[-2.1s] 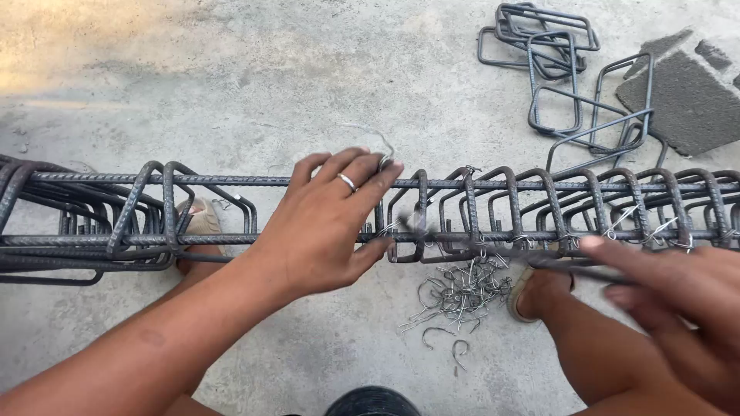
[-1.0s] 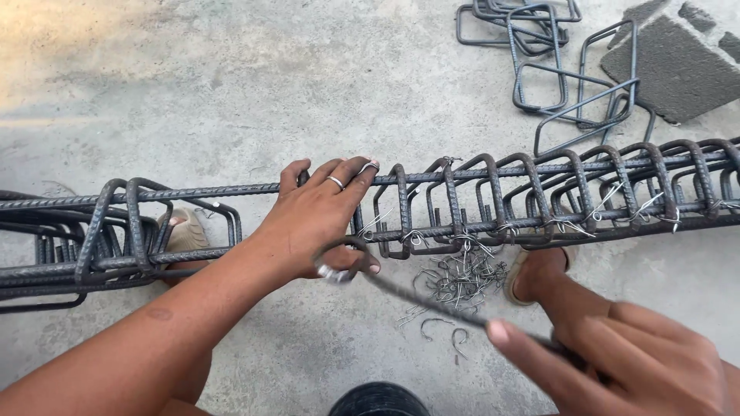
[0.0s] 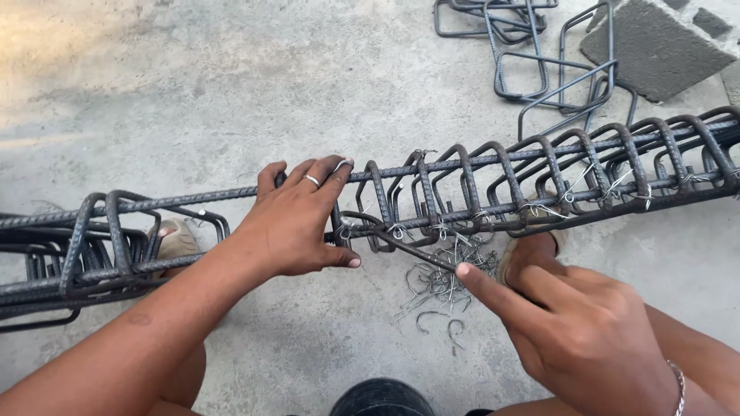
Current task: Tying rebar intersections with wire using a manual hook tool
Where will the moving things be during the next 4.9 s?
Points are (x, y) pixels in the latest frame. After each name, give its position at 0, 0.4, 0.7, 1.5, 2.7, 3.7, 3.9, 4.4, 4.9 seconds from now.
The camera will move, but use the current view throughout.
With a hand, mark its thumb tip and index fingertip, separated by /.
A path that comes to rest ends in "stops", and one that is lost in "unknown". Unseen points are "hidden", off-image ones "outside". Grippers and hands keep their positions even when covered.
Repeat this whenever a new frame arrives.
metal hook tool with looped handle: (422, 254) (436, 239) (424, 243) (417, 244) (447, 226) (438, 197) (465, 162) (483, 183) (507, 153)
thin bent tie wire: (343, 164) (343, 164) (341, 164) (342, 165) (359, 162) (358, 165) (358, 166) (359, 163) (362, 161)
left hand: (355, 265)/(346, 165) (355, 265)/(347, 174) (353, 269)/(345, 169) (352, 267)/(346, 166) (388, 261)/(358, 177) (387, 255)/(359, 167) (387, 254)/(360, 168) (389, 253)/(359, 165) (388, 253)/(362, 163)
right hand: (513, 305)/(469, 273) (535, 303)/(497, 258) (521, 311)/(488, 272) (519, 315)/(483, 272) (556, 296)/(518, 256) (519, 257)/(470, 208) (555, 259)/(522, 197) (560, 255)/(540, 210) (582, 238)/(558, 190)

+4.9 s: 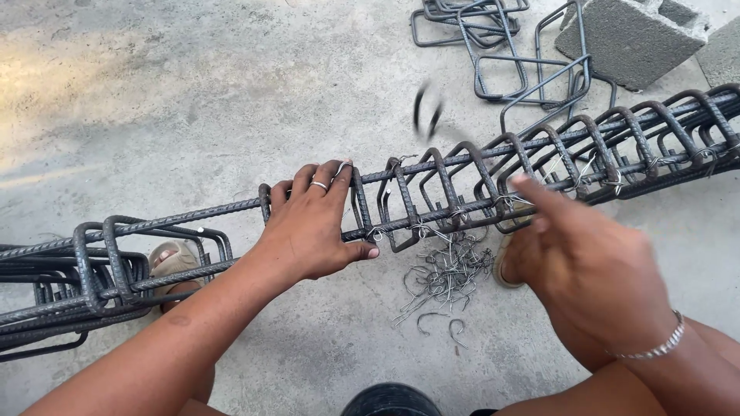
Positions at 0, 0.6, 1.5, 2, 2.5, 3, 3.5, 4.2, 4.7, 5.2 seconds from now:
metal hook tool with looped handle: (474, 148) (436, 183) (360, 192) (363, 198) (373, 240) (382, 232) (390, 232) (406, 231) (428, 244) (420, 306)
thin bent tie wire: (342, 166) (280, 128) (298, 163) (300, 165) (301, 163) (298, 161) (272, 121) (352, 249) (394, 242) hidden
rectangular rebar stirrup: (266, 206) (287, 246) (274, 238) (274, 241) (276, 238) (271, 239) (267, 233) stops
left hand: (374, 254)/(344, 169) (319, 215)/(283, 128) (339, 263)/(301, 164) (339, 264)/(304, 164) (340, 263)/(303, 163) (335, 262)/(302, 162) (299, 208)/(276, 117) (357, 260)/(389, 255) (370, 279)/(382, 227) (347, 394)/outside
right hand: (550, 224)/(523, 179) (519, 248)/(504, 211) (451, 248)/(410, 204) (448, 246)/(413, 204) (474, 283)/(446, 251) (483, 286)/(444, 250) unknown

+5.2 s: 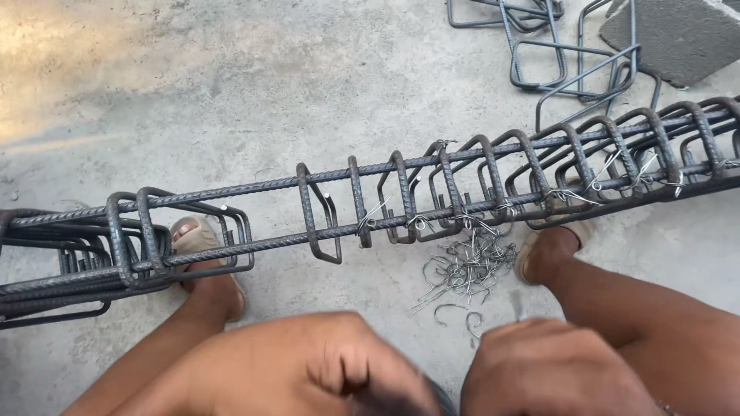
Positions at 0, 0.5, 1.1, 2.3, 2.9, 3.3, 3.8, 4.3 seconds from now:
metal hook tool with looped handle: (480, 296) (464, 388) (549, 207) (498, 187) stops
thin bent tie wire: hidden hidden (352, 197) (481, 251) (476, 242) (490, 281) (478, 234) (494, 262)
left hand: (390, 380)/outside outside (335, 212)/(344, 221) (440, 264)/(444, 233) (447, 282)/(457, 270) (458, 306)/(461, 300) (452, 291)/(459, 279) (460, 316)/(460, 314)
right hand: outside (483, 400)/(488, 389) (500, 235)/(495, 220) (478, 311)/(486, 300) (481, 299)/(481, 268) (512, 285)/(495, 238) (489, 271)/(479, 266) (521, 291)/(516, 300)

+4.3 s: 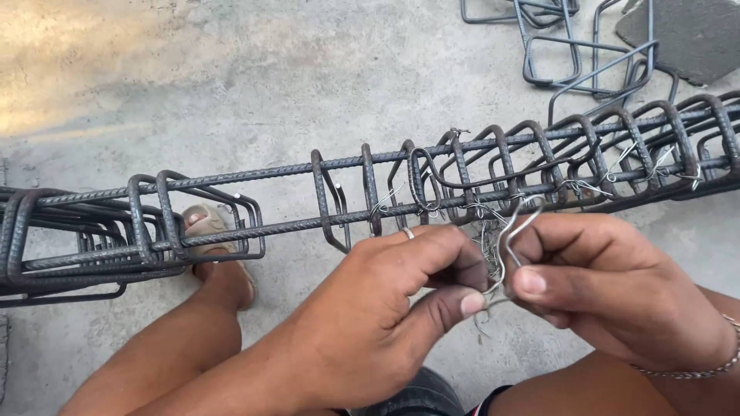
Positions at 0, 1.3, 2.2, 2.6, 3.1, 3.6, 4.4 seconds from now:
thin bent tie wire: (504, 248) (493, 282) (476, 310) (448, 311) (494, 269) (468, 223) (491, 188)
left hand: (471, 299)/(471, 296) (476, 285)/(492, 298) (451, 338)/(442, 343) (425, 314)/(412, 320) (473, 292)/(468, 319) (442, 240)/(443, 251) (470, 182)/(485, 171)
right hand: (530, 279)/(525, 288) (518, 286)/(523, 274) (513, 338)/(510, 342) (516, 314)/(494, 314) (519, 252)/(493, 235) (529, 237)/(489, 227) (526, 182)/(526, 182)

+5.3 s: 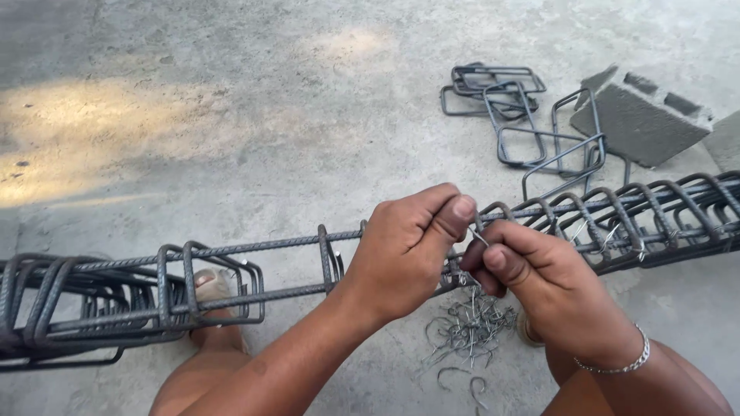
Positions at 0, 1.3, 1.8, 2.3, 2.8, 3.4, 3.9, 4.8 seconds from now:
thin bent tie wire: (476, 236) (453, 218) (454, 256) (455, 285) (447, 276) (448, 236) (432, 219) (443, 220)
left hand: (467, 203)/(455, 240) (446, 213)/(441, 212) (441, 237)/(439, 264) (468, 269)/(453, 286) (451, 250)/(447, 279) (438, 215)/(457, 215) (402, 189)/(423, 177) (427, 219)/(433, 207)
right hand: (487, 248)/(473, 272) (474, 239)/(480, 263) (468, 273)/(448, 273) (466, 295)/(451, 303) (446, 281)/(441, 292) (455, 294)/(439, 305) (466, 254)/(472, 267) (464, 231)/(479, 229)

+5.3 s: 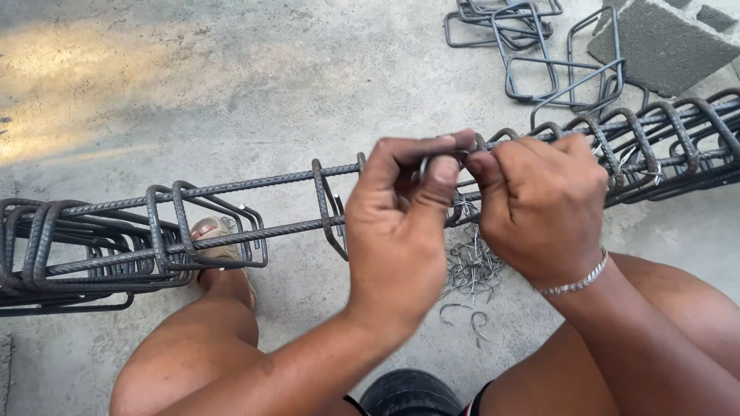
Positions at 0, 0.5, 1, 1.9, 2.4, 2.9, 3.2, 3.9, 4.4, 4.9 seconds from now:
thin bent tie wire: (453, 156) (449, 149) (424, 163) (417, 176) (413, 182) (414, 225) (433, 243) (456, 287) (468, 303) (476, 313)
left hand: (451, 164)/(451, 144) (423, 133)/(436, 123) (410, 115)/(432, 116) (395, 132)/(433, 180) (384, 147)/(431, 155) (387, 178)/(456, 187) (392, 243)/(479, 220) (441, 301)/(483, 292) outside (495, 339)/(504, 329)
right hand: (473, 145)/(497, 183) (452, 241)/(443, 206) (430, 246)/(420, 199) (415, 278)/(414, 284) (406, 259)/(395, 268) (421, 292)/(407, 314) (470, 319)/(468, 349) (501, 340)/(465, 278) (506, 322)/(476, 300) (522, 306)/(500, 291)

